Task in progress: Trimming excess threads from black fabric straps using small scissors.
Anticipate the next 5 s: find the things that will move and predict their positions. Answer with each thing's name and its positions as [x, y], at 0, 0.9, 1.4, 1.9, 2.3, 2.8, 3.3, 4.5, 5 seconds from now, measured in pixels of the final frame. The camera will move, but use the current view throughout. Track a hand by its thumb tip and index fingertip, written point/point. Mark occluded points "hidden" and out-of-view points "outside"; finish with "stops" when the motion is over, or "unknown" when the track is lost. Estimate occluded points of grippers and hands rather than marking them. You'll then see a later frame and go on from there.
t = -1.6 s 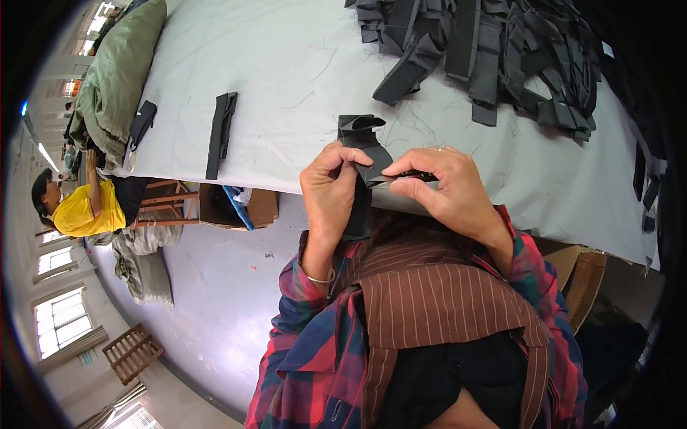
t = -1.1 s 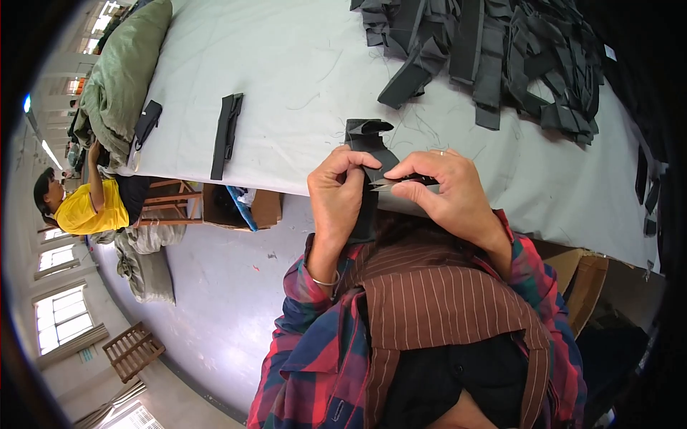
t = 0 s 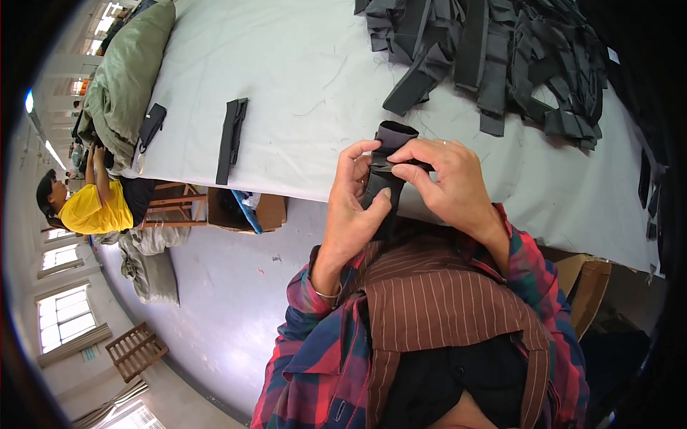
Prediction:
small black thread snips with green ribbon: [408, 166] [425, 169] [414, 168] [422, 148] [474, 132] [445, 134] [448, 122] [434, 158] [424, 181]
black fabric strap: [386, 178] [371, 178] [373, 180] [387, 191] [373, 197] [401, 181] [398, 177] [406, 213] [399, 216]
left hand: [388, 192]/[375, 143] [359, 184]/[357, 145] [364, 188]/[361, 142] [325, 167]/[365, 148] [366, 177]/[350, 158] [338, 178]/[390, 203] [391, 187]/[369, 140] [399, 180]/[391, 192] [380, 178]/[388, 184]
right hand: [401, 170]/[403, 161] [417, 173]/[416, 163] [404, 173]/[412, 166] [400, 156]/[408, 140] [454, 136]/[457, 131] [411, 141]/[410, 133] [420, 126]/[423, 133] [406, 162]/[409, 167] [403, 193]/[406, 155]

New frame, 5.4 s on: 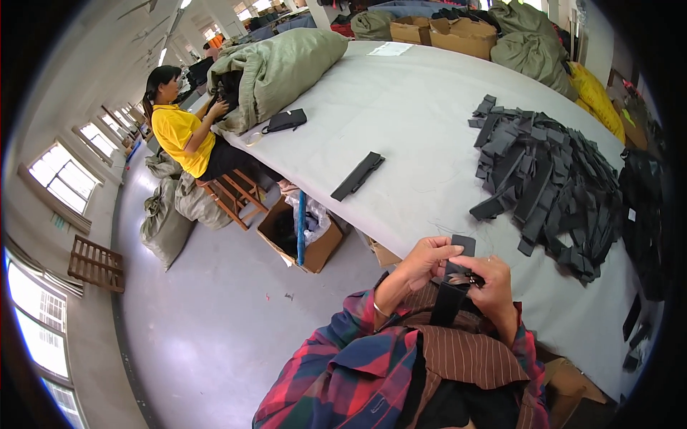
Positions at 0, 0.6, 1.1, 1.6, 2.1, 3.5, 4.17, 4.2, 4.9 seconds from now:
small black thread snips with green ribbon: [466, 278] [479, 257] [475, 247] [495, 252] [486, 258] [512, 259] [529, 255] [529, 255] [508, 263]
black fabric strap: [453, 281] [467, 272] [465, 269] [479, 238] [483, 267] [485, 266] [491, 261] stops
left hand: [458, 246]/[454, 252] [470, 239]/[464, 246] [472, 234]/[470, 241] [483, 211]/[473, 219] [495, 235]/[485, 240] [494, 237]/[486, 246] [499, 229]/[490, 239] stops
right hand: [462, 277]/[457, 262] [471, 257]/[467, 248] [466, 247]/[472, 243] [482, 250]/[492, 245] [492, 256]/[487, 246] [497, 254]/[500, 250] [511, 253]/[511, 258] [511, 251]/[513, 256] [504, 264]/[505, 254]

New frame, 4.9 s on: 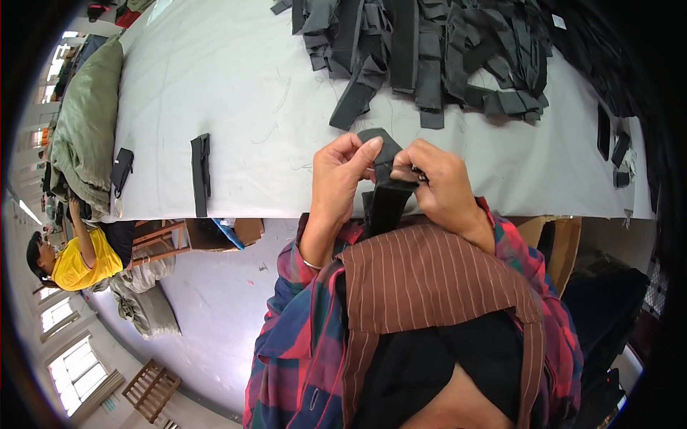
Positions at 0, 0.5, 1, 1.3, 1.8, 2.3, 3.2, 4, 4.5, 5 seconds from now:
small black thread snips with green ribbon: [414, 175] [401, 175] [427, 152] [401, 162] [390, 165] [389, 166] [389, 163] [413, 98] [418, 106] [398, 134]
black fabric strap: [388, 182] [382, 186] [381, 183] [376, 182] [375, 182] [377, 181] [380, 182] [373, 127] [374, 134] [356, 125]
left hand: [376, 139]/[369, 159] [372, 139]/[366, 161] [369, 140]/[362, 160] [361, 140]/[354, 160] [357, 139]/[352, 158] [358, 138]/[356, 156] [361, 142]/[358, 160] [373, 153]/[357, 168] [373, 155]/[362, 150] [361, 150]/[354, 146]
right hand: [410, 176]/[403, 168] [412, 180]/[394, 171] [394, 161]/[398, 145] [399, 171]/[395, 142] [400, 167]/[387, 152] [399, 168]/[386, 153] [398, 166]/[387, 156] [381, 101]/[379, 108] [387, 106]/[382, 113] [380, 132]/[373, 102]

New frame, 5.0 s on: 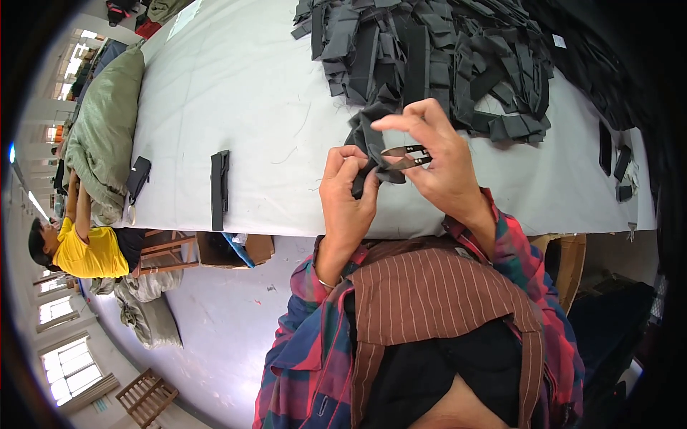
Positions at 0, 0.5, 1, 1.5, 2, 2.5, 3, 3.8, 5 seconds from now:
small black thread snips with green ribbon: [410, 157] [391, 159] [394, 164] [415, 146] [397, 175] [403, 172] [401, 183] [412, 181] [402, 182]
black fabric strap: [371, 148] [370, 164] [362, 156] [358, 154] [373, 155] [367, 152] [375, 153] [377, 158] [381, 150]
left hand: [375, 172]/[369, 167] [371, 177]/[366, 168] [371, 178]/[369, 169] [358, 171]/[349, 166] [360, 168]/[368, 162] [360, 178]/[354, 176] [365, 181]/[357, 179] [363, 186]/[356, 182] [371, 181]/[362, 179]
right hand: [394, 155]/[389, 126] [383, 159]/[387, 152] [384, 166]/[379, 149] [396, 153]/[386, 141] [379, 179]/[376, 160] [393, 178]/[384, 163] [402, 191]/[394, 179] [409, 192]/[404, 183] [396, 190]/[392, 176]

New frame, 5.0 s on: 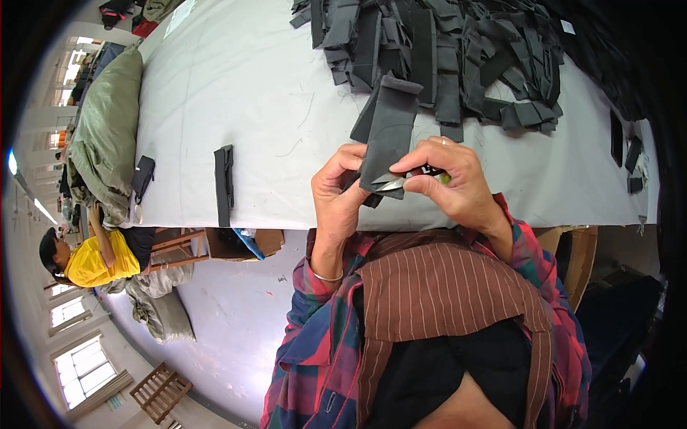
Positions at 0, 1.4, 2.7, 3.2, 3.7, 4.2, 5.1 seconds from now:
small black thread snips with green ribbon: [411, 176] [415, 151] [406, 159] [414, 150] [401, 164] [427, 154] [404, 156]
black fabric strap: [389, 142] [375, 146] [382, 150] [383, 156] [388, 158] [382, 159] [377, 178]
left hand: [378, 175]/[369, 172] [372, 170]/[367, 151] [385, 183]/[376, 165] [388, 187]/[383, 174] [398, 189]/[390, 167] [394, 190]/[378, 156] [370, 166]/[367, 147]
right hand: [405, 184]/[400, 170] [414, 159]/[413, 142] [402, 166]/[406, 152] [408, 160]/[408, 145] [393, 171]/[394, 173] [395, 158]/[397, 137] [388, 168]/[374, 149]

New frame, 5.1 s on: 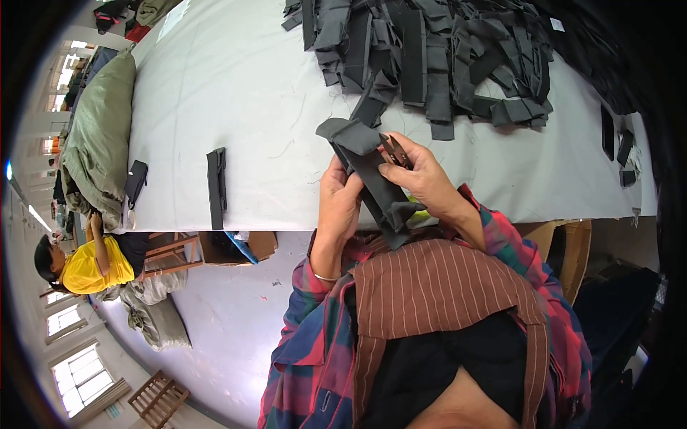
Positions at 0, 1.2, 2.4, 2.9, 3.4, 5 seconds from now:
small black thread snips with green ribbon: [397, 154] [400, 176] [389, 182] [383, 184] [380, 187] [415, 149]
left hand: [363, 165]/[361, 146] [367, 159]/[359, 148] [362, 168]/[355, 152] [361, 168]/[353, 152] [362, 169]/[353, 154] [368, 114]/[358, 95]
right hand: [382, 167]/[367, 148] [404, 179]/[400, 172] [390, 187]/[394, 180] [385, 187]/[388, 180] [382, 188]/[385, 181] [411, 151]/[409, 147]

